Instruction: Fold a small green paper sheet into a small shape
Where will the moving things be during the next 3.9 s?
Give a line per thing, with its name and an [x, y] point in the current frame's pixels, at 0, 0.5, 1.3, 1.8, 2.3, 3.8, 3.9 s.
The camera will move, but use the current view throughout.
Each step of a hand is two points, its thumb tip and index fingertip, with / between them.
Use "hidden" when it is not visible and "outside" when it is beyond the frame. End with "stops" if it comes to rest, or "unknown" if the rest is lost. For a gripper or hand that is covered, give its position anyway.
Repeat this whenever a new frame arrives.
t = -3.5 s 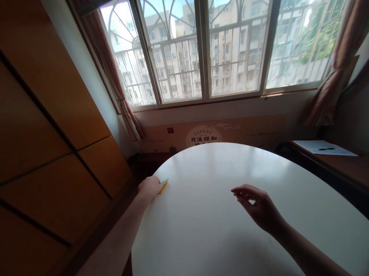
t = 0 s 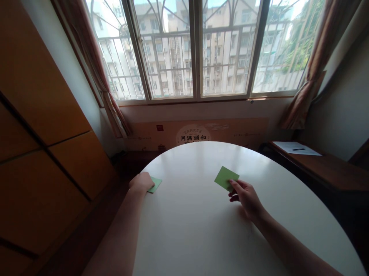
green-topped stack of paper squares: [154, 185] [160, 184] [159, 185] [160, 184] [160, 184] [165, 176] hidden
left hand: [158, 174]/[154, 170] [162, 183]/[159, 181] [161, 181]/[158, 182] [163, 177]/[161, 177] [163, 175]/[161, 175] [163, 165]/[163, 164] unknown

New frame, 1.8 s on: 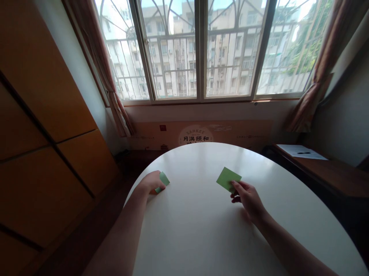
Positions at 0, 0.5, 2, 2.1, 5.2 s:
green-topped stack of paper squares: [162, 182] [162, 182] [167, 175] hidden [152, 178]
left hand: [166, 175]/[163, 176] [165, 174]/[163, 173] [166, 164]/[166, 163] unknown

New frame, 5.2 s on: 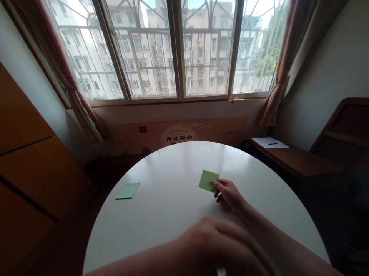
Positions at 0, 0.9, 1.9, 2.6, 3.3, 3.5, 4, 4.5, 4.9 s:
small green paper sheet: [209, 181] [206, 193] [205, 187] [207, 200] [212, 207] [216, 207] [218, 207] stops
left hand: [225, 238]/[247, 248] [204, 206]/[203, 197] [205, 194]/[205, 198] [202, 195]/[203, 197] [204, 198]/[204, 199] [201, 197]/[204, 197] [203, 198]/[205, 199] [205, 201]/[206, 201] [206, 202]/[207, 201]
right hand: [211, 182]/[210, 187] [207, 191]/[208, 198] [205, 189]/[203, 191] [204, 201]/[207, 205] [206, 196]/[208, 202] [208, 197]/[209, 202] [209, 198]/[212, 202] [209, 199]/[213, 204] [208, 203]/[212, 205]

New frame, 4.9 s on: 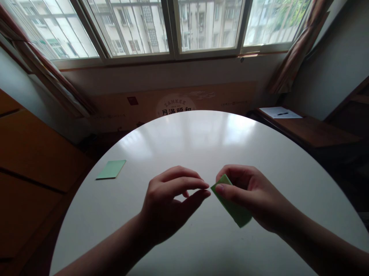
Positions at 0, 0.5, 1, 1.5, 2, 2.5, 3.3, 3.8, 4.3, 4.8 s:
small green paper sheet: [232, 203] [230, 204] [229, 204] [228, 204] [230, 203] [230, 203] [229, 204] [229, 203] [226, 202] [220, 201]
right hand: [212, 195]/[219, 196] [210, 197]/[218, 199] [209, 195]/[215, 197] [208, 196]/[215, 198] [211, 194]/[218, 195] [211, 194]/[218, 196] [210, 197]/[217, 197] [211, 195]/[217, 195] [208, 193]/[216, 199] [213, 187]/[215, 187]

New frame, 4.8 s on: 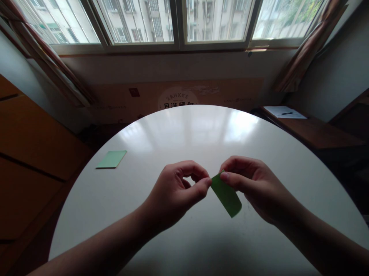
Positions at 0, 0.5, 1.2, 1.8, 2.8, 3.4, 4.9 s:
small green paper sheet: [226, 195] [224, 194] [223, 192] [219, 180] [221, 163] [213, 163] [220, 188]
left hand: [213, 182]/[211, 187] [212, 182]/[210, 186] [212, 181]/[210, 185] [209, 177]/[207, 180] [217, 183]/[215, 183] [213, 174]/[210, 183] [218, 185]/[213, 185]
right hand: [219, 180]/[220, 180] [220, 175]/[220, 176] [219, 172]/[220, 175] [210, 190]/[211, 185] [219, 169]/[217, 168] [228, 161]/[216, 148] [217, 179]/[217, 181]

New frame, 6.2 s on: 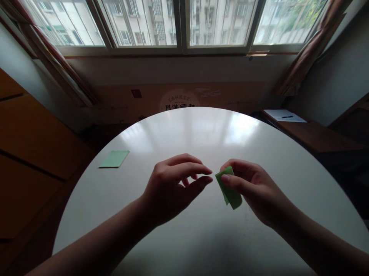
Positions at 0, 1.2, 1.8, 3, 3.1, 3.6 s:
right hand: [219, 178]/[219, 183] [216, 181]/[220, 187] [216, 182]/[221, 189] stops

